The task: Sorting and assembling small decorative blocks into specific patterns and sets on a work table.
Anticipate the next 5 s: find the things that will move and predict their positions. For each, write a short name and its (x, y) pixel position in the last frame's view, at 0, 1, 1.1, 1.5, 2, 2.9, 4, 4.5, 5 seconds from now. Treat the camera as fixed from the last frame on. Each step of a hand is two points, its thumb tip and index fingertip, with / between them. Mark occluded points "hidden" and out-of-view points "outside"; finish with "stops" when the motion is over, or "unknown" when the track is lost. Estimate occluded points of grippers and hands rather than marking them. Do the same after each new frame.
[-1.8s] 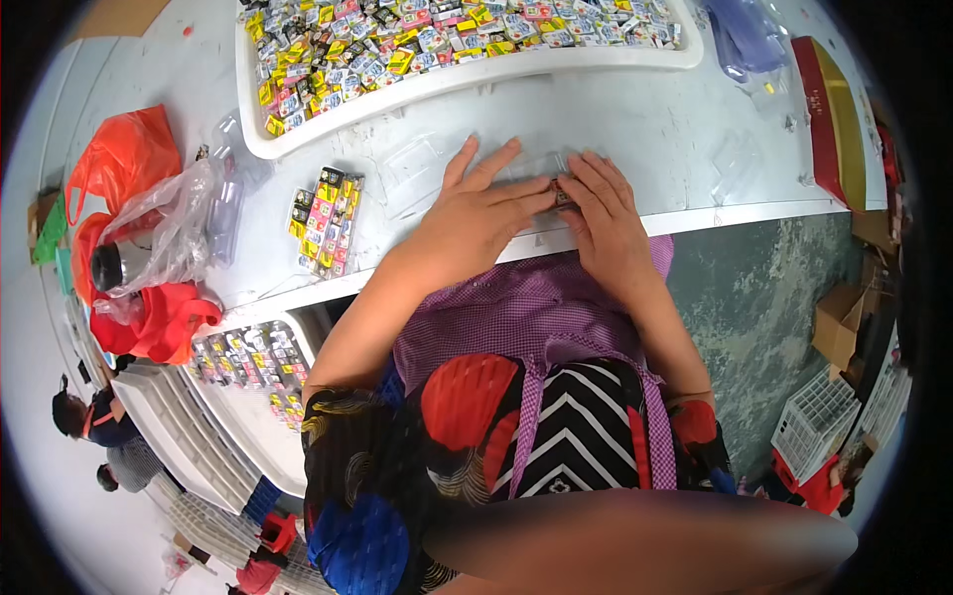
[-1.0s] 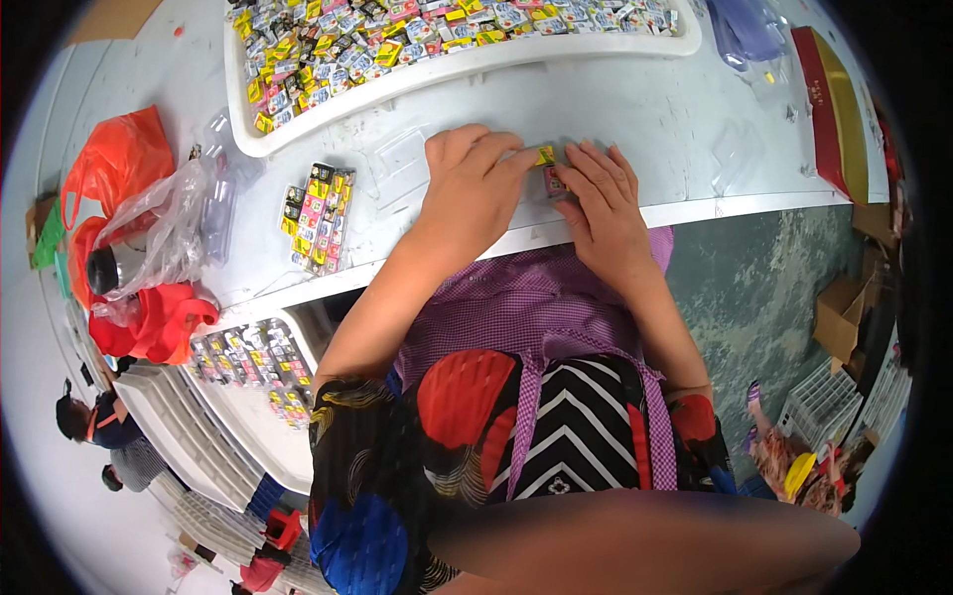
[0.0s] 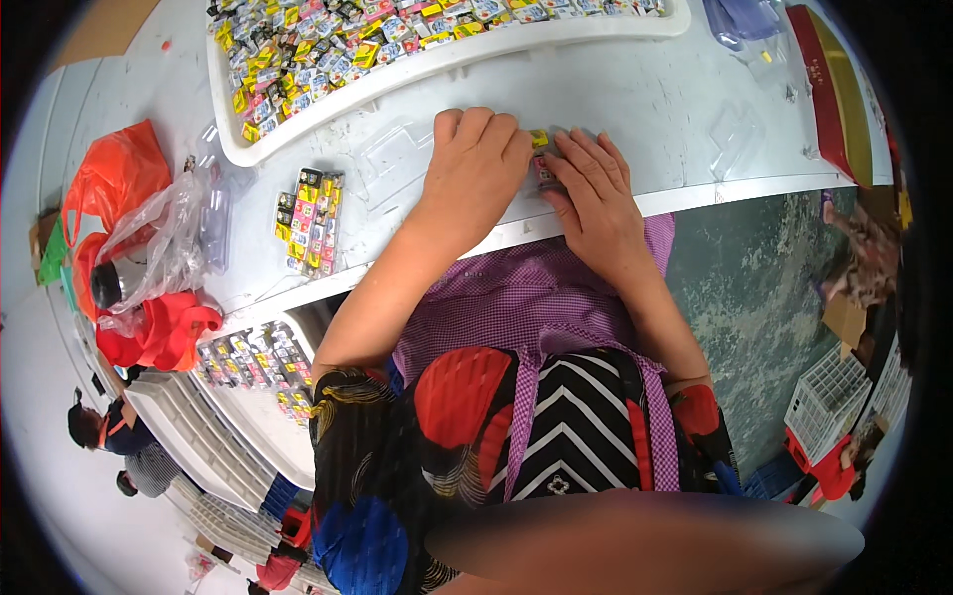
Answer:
left hand: (516, 160)/(519, 146) (521, 188)/(528, 176) (521, 183)/(527, 171) (525, 191)/(529, 182) (323, 41)/(314, 18) (329, 26)/(325, 10) (339, 38)/(338, 11) (329, 42)/(332, 15) (333, 20)/outside
right hand: (549, 192)/(548, 159) (553, 190)/(549, 155) (553, 191)/(548, 155) (552, 194)/(551, 164) (631, 21)/outside (205, 43)/(190, 33) outside outside outside

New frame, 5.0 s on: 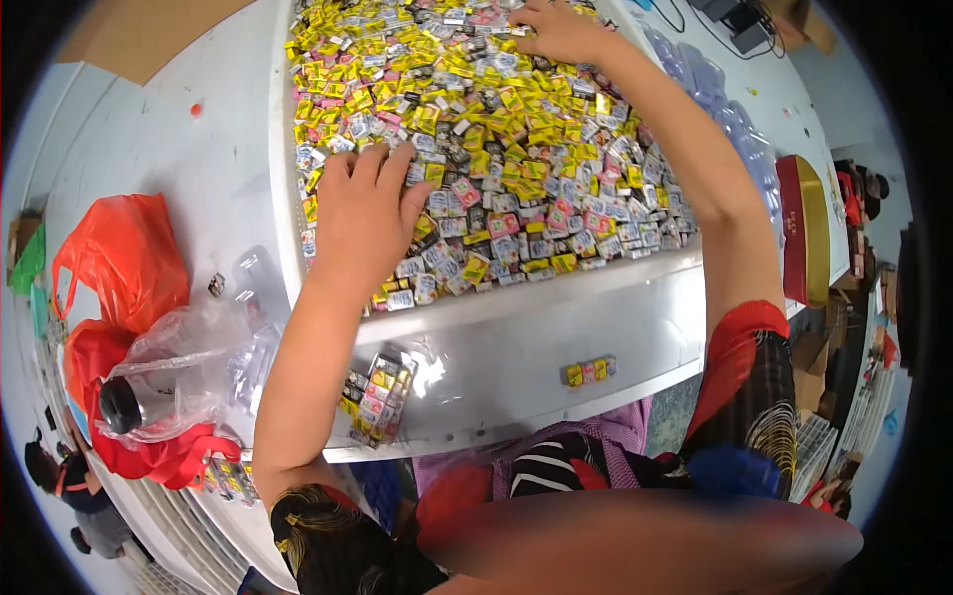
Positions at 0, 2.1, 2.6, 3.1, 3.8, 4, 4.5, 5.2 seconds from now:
small yellow block: hidden (708, 143) (719, 288) (682, 301) (636, 316) stops
small pink block: hidden hidden (704, 239) (687, 259) (665, 284) (657, 302) (614, 334) (613, 331)
left hand: (418, 185)/(406, 149) (556, 178)/(557, 152) (578, 194)/(566, 182) (574, 322)/(577, 306) (545, 365)/(533, 363) (537, 368)/(525, 368) (542, 378)/(548, 363) (540, 383)/(544, 369)
right hand: (504, 42)/(512, 18) (697, 113)/(673, 90) (731, 232)/(704, 212) (661, 267)/(652, 259) (667, 288)/(664, 273) (664, 301)/(658, 284) (623, 333)/(620, 322) (620, 330)/(618, 320)

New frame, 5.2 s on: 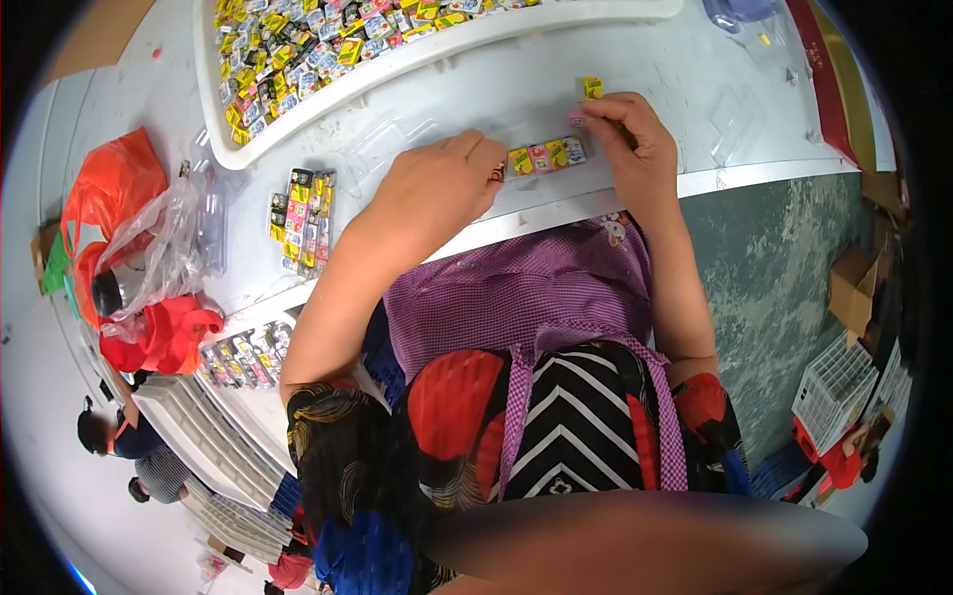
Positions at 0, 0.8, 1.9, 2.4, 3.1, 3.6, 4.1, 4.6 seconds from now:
clear blister tray with a row of blocks: (543, 156) (543, 156) hidden (517, 176) (542, 160) stops
small pink block: (575, 118) (569, 119) (504, 187) (501, 183) stops
small dark brown block: (496, 174) (506, 170) hidden (515, 177) stops
small white and blue block: hidden hidden hidden (430, 170) (463, 181) (483, 188) stops
small white and blue block: hidden hidden (395, 251) (404, 244) hidden hidden hidden (503, 146)
left hand: (485, 184)/(490, 168) (507, 192)/(489, 170) (416, 165)/(435, 153) (421, 158)/(446, 129) (460, 181)/(480, 159) (488, 181)/(484, 174) (486, 184)/(474, 177) (486, 67)/(497, 68)
right hand: (589, 121)/(581, 107) (585, 122)/(575, 109) (510, 177)/(493, 179) (524, 166)/(503, 150) (533, 195)/(523, 165) (545, 182)/(545, 152) (547, 179)/(546, 150) (580, 125)/(575, 85)

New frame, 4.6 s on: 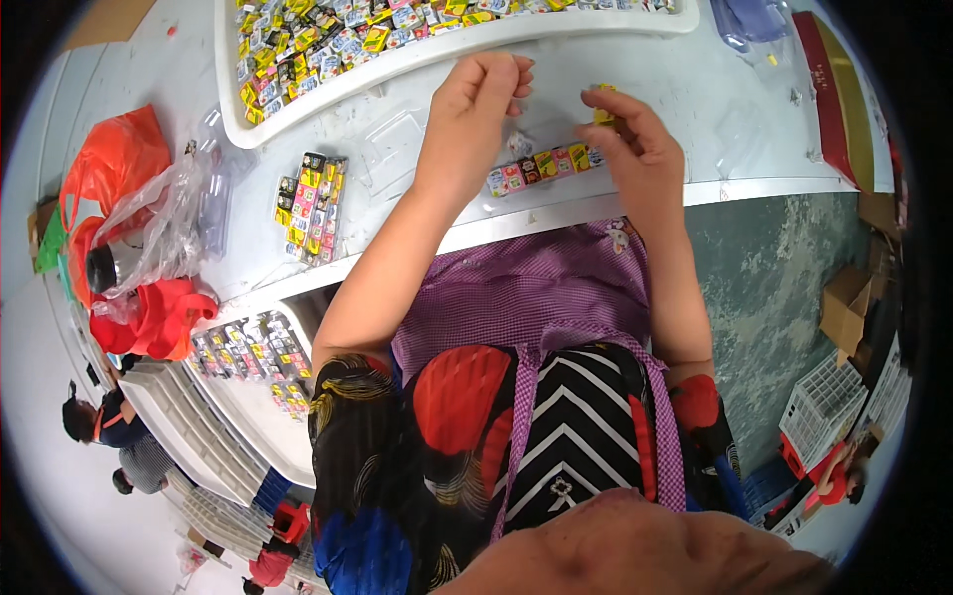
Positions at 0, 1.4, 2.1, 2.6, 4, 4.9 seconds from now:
small yellow block: (603, 116) (591, 129) (531, 139) (534, 135) (537, 131) (543, 127)
left hand: (510, 66)/(519, 69) (520, 154)/(542, 132) (504, 167)/(508, 130) (511, 162)/(509, 127) (493, 157)/(518, 127) (492, 152)/(515, 122)
right hand: (593, 130)/(591, 92) (586, 144)/(581, 114) (538, 148)/(533, 128) (547, 149)/(545, 140) (548, 130)/(548, 119) (585, 130)/(581, 106)

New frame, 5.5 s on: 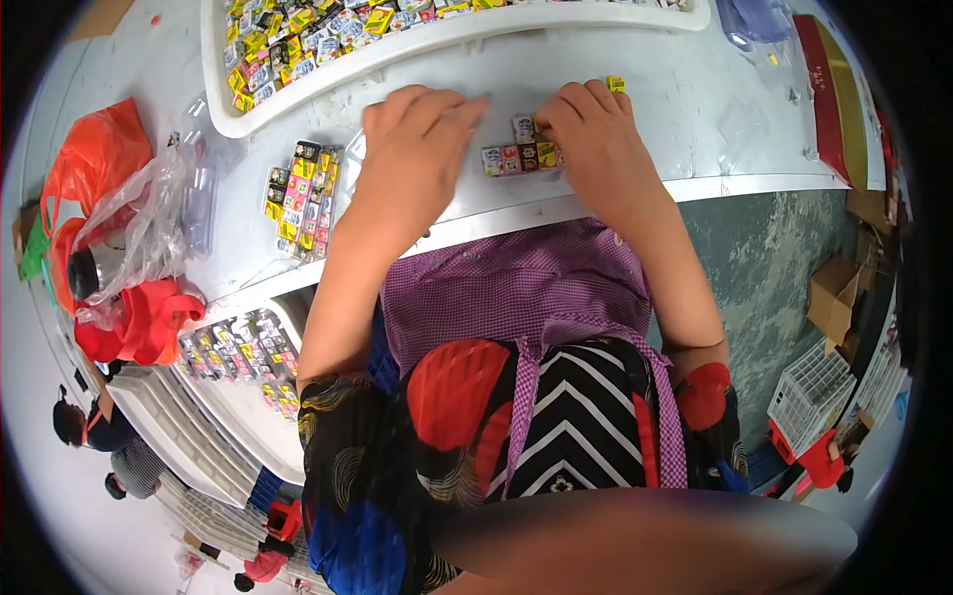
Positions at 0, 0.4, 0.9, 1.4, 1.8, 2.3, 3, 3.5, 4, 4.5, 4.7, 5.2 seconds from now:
clear blister tray with a row of blocks: (533, 156) (533, 156) (540, 158) (548, 156) (548, 154) (554, 152) (549, 151) stops
small black block: hidden hidden hidden hidden hidden hidden hidden (573, 103) (550, 122) stops
left hand: (459, 148)/(479, 113) (461, 146)/(477, 116) (506, 171)/(517, 140) (507, 166)/(517, 139) (502, 167)/(518, 138) (525, 170)/(538, 130) (523, 183)/(527, 133) (520, 183)/(528, 130) (524, 183)/(526, 131) (502, 169)/(514, 122) (503, 161)/(523, 122) (525, 179)/(523, 130)
right hand: (565, 140)/(540, 117) (561, 130)/(542, 105) (547, 132)/(547, 117) (553, 136)/(549, 116) (552, 127)/(549, 115) (594, 9)/outside outside (595, 118)/(594, 110) (566, 131)/(572, 125) (587, 133)/(576, 116) (575, 139)/(561, 121) (561, 131)/(548, 116)

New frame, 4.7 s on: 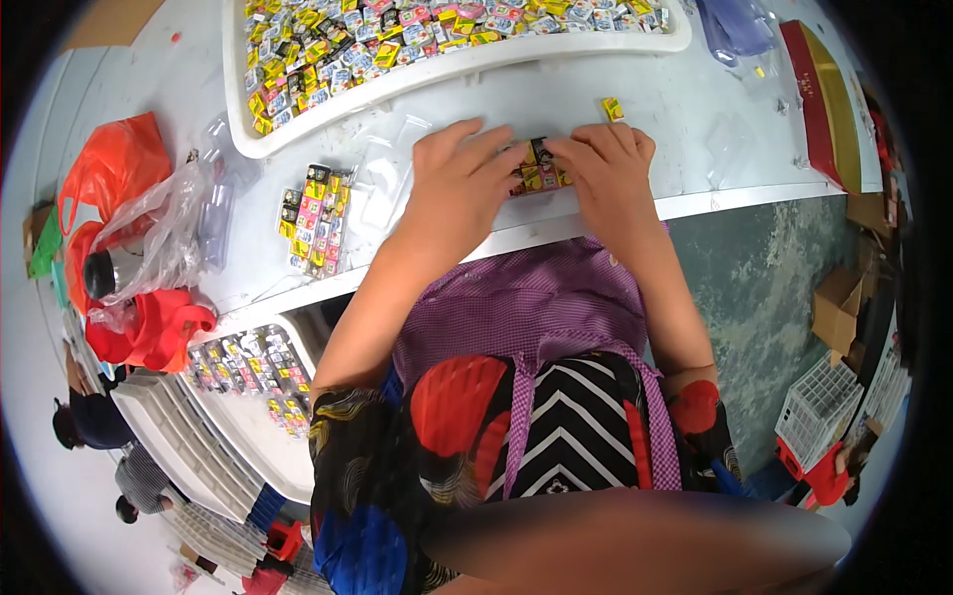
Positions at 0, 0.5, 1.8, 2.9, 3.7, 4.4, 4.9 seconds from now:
clear plastic blister lid: (384, 171) (384, 171) (384, 171) (384, 171) (399, 158) (459, 143) (515, 115)
left hand: (501, 185)/(519, 149) (522, 202)/(520, 156) unknown
right hand: (568, 163)/(555, 147) (555, 156)/(543, 142) (550, 152)/(543, 145) (561, 189)/(553, 175) (612, 177)/(611, 150) (606, 172)/(612, 134) (631, 182)/(646, 137)

